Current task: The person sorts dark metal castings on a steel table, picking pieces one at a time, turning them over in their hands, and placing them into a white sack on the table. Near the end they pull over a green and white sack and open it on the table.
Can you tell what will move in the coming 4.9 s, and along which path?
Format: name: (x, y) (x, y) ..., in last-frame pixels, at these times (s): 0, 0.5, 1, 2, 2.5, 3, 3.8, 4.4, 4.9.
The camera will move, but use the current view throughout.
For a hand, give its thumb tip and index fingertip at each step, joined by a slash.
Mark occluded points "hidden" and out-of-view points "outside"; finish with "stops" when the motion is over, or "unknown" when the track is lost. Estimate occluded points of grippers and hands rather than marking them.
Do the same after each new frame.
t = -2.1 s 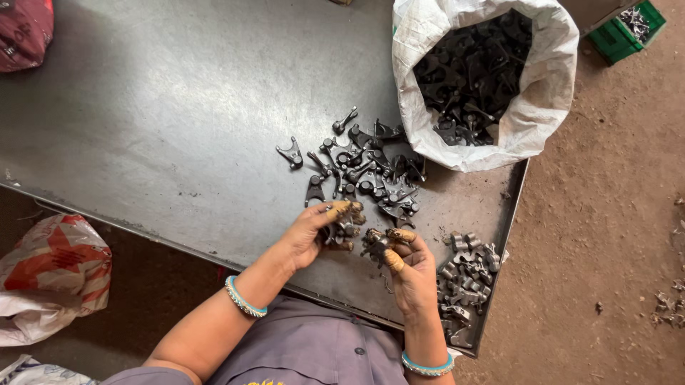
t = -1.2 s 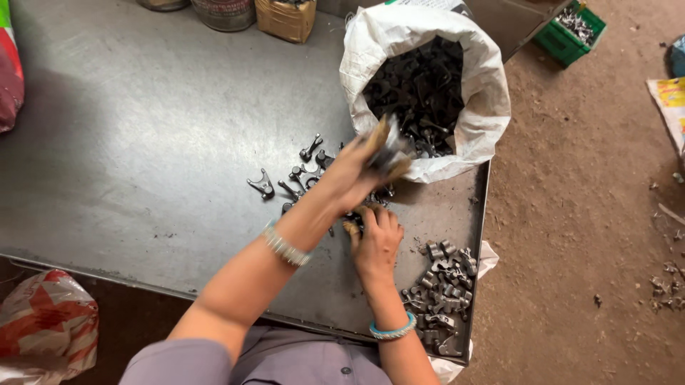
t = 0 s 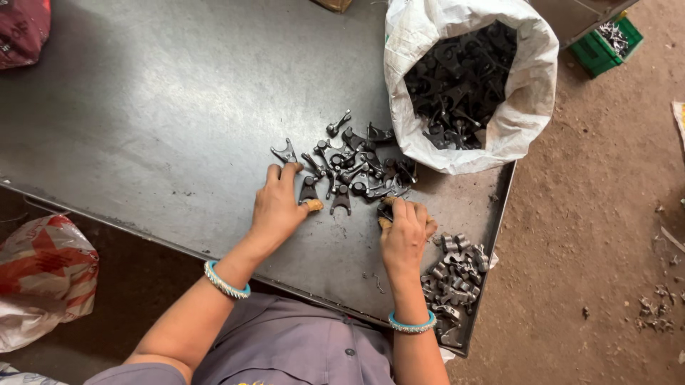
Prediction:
dark metal fork casting: (285, 154) (285, 154) (285, 154) (285, 154) (285, 154) (285, 154) (285, 157) (330, 211) hidden
dark metal fork casting: (308, 189) (343, 228) (325, 235) (332, 251) (355, 248) hidden hidden hidden hidden
dark metal fork casting: (385, 211) (395, 239) hidden hidden hidden hidden hidden hidden hidden
left hand: (317, 205)/(303, 173) (364, 229)/(357, 221) (333, 200)/(349, 216) (348, 211)/(365, 229) (371, 209)/(387, 217) (438, 128)/(443, 114) (310, 164)/(293, 141) (353, 215)/(343, 210) (329, 191)/(331, 176)
right hand: (386, 222)/(391, 201) (403, 251)/(409, 241) (403, 231)/(413, 220) (430, 243)/(427, 235) (393, 221)/(404, 201) (381, 228)/(393, 221) (343, 230)/(360, 211) (397, 245)/(402, 231) (361, 220)/(360, 201)

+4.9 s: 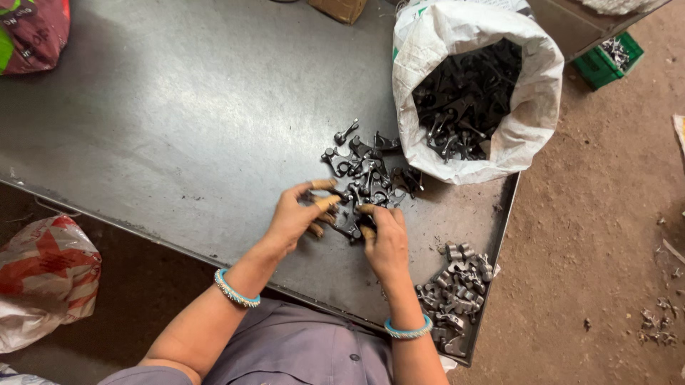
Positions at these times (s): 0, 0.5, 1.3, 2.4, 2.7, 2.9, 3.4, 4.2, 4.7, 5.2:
dark metal fork casting: hidden hidden (322, 223) (341, 244) (356, 232) (437, 130) hidden hidden hidden hidden
dark metal fork casting: hidden hidden (363, 243) (406, 241) (413, 236) (458, 173) hidden hidden hidden hidden
dark metal fork casting: hidden hidden hidden hidden hidden hidden (388, 222) (409, 247) hidden hidden
left hand: (336, 199)/(338, 185) (362, 228)/(363, 218) (322, 192)/(340, 205) (343, 214)/(361, 219) (364, 198)/(380, 205) (441, 132)/(430, 102) (350, 172)/(345, 152) (366, 233)/(360, 215) (342, 200)/(354, 204) (365, 223)/(363, 194)
right hand: (366, 228)/(366, 210) (380, 255)/(393, 240) (364, 256)/(375, 245) (424, 248)/(410, 244) (435, 235)/(420, 239) (474, 183)/(468, 175) (376, 229)/(392, 221) (399, 251)/(413, 247) (368, 241)/(374, 225) (390, 271)/(407, 258)

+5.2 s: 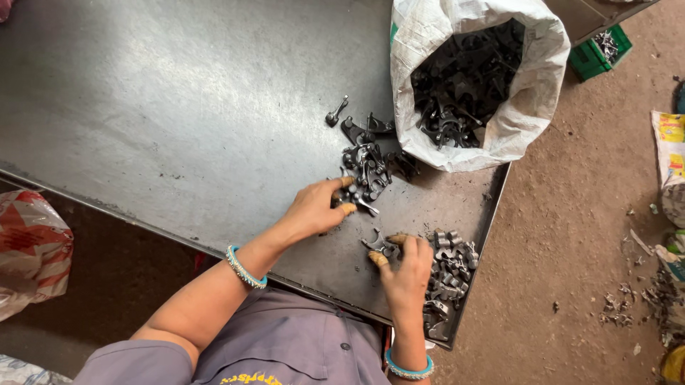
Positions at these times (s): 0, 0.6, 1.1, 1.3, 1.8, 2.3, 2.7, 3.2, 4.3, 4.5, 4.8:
handful of dark metal castings: hidden (340, 221) (333, 231) (336, 243) (340, 244) (310, 223) (330, 238) (322, 229) hidden hidden hidden
left hand: (353, 207)/(352, 177) (342, 194)/(357, 204) (350, 219)/(359, 205) (357, 230)/(365, 218) (356, 212)/(373, 224) (324, 182)/(338, 202) (349, 203)/(368, 213) (333, 191)/(354, 206) (406, 151)/(395, 120) (358, 160)/(359, 91) (370, 180)/(381, 121)
right hand: (376, 257)/(394, 244) (381, 225)/(386, 217) (371, 252)/(383, 242) (394, 256)/(405, 248) (406, 251)/(401, 238) (366, 228)/(380, 218) (401, 235)/(391, 228) (360, 221)/(377, 213) (412, 184)/(436, 177) (381, 170)/(419, 169) (378, 159)/(408, 154)

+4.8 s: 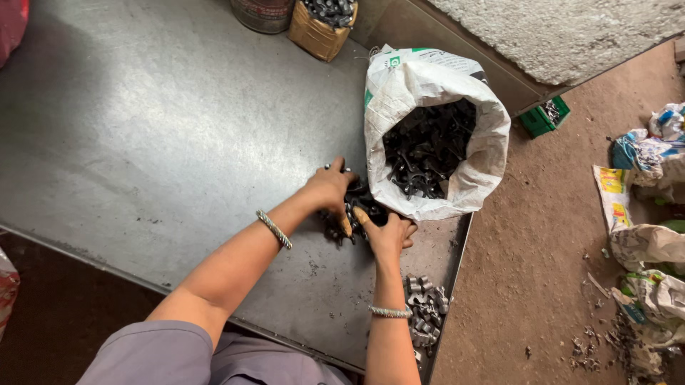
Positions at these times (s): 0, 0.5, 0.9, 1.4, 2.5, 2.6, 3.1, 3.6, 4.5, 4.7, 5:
dark metal fork casting: hidden (361, 271) (366, 273) (390, 281) hidden hidden hidden hidden hidden hidden hidden
handful of dark metal castings: hidden hidden hidden hidden (312, 275) (306, 266) (313, 232) (297, 231) (303, 235) (301, 244) (284, 252)
left hand: (344, 229)/(355, 174) (321, 265)/(324, 217) (318, 263)/(318, 236) (336, 266)/(340, 261) (315, 237)/(342, 250) (309, 229)/(340, 238) (310, 203)/(339, 204) (299, 199)/(312, 199) (308, 201)/(322, 207) (305, 206)/(324, 214) (289, 222)/(312, 227)
right hand: (352, 208)/(380, 204) (362, 295)/(376, 272) (363, 292)/(378, 272) (401, 297)/(400, 284) (357, 223)/(373, 202) (353, 207)/(373, 198) (365, 227)/(379, 213) (356, 207)/(369, 203) (372, 212)/(372, 204) (377, 220)/(377, 209) (382, 255)/(379, 239)

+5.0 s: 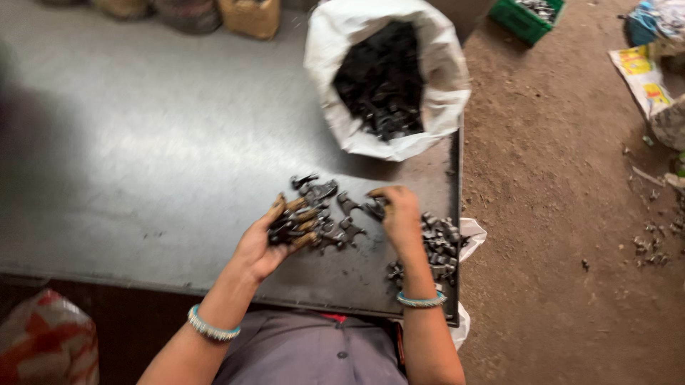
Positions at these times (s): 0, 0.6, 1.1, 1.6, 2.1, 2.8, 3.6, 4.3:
handful of dark metal castings: (285, 227) (296, 217) (311, 230) (305, 223) (315, 224) (303, 225) (354, 129) hidden
dark metal fork casting: (375, 207) (390, 212) (361, 213) (360, 194) hidden hidden hidden hidden
left hand: (279, 197)/(304, 196) (290, 191)/(314, 191) (307, 196)/(336, 204) (298, 196)/(318, 197) (313, 193)/(333, 194) (296, 194)/(317, 194) (370, 135)/(373, 118) (319, 235)/(312, 199)
right hand: (382, 203)/(373, 189) (391, 217)/(402, 206) (379, 207)/(373, 200) (355, 206)/(366, 189) (353, 220)/(353, 196) (368, 254)/(379, 231) (355, 213)/(359, 189) (385, 235)/(383, 225)

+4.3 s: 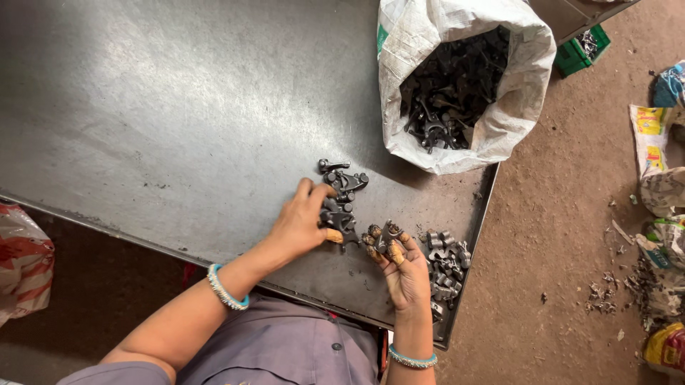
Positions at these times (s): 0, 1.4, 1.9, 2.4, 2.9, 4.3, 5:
dark metal fork casting: hidden (403, 230) (391, 239) hidden hidden hidden hidden
handful of dark metal castings: hidden (323, 205) (310, 217) (311, 222) (314, 227) (325, 221) (378, 176)
left hand: (331, 228)/(333, 189) (346, 199)/(348, 189) (332, 209)/(341, 198) (325, 191)/(336, 195) (329, 202)/(341, 199) (327, 193)/(344, 200) (375, 138)/(392, 137)
right hand: (395, 243)/(395, 232) (403, 247)/(423, 231) (397, 246)/(409, 232) (346, 245)/(375, 219) (381, 259)/(397, 240) (364, 205)/(367, 185) (425, 181)/(430, 173)

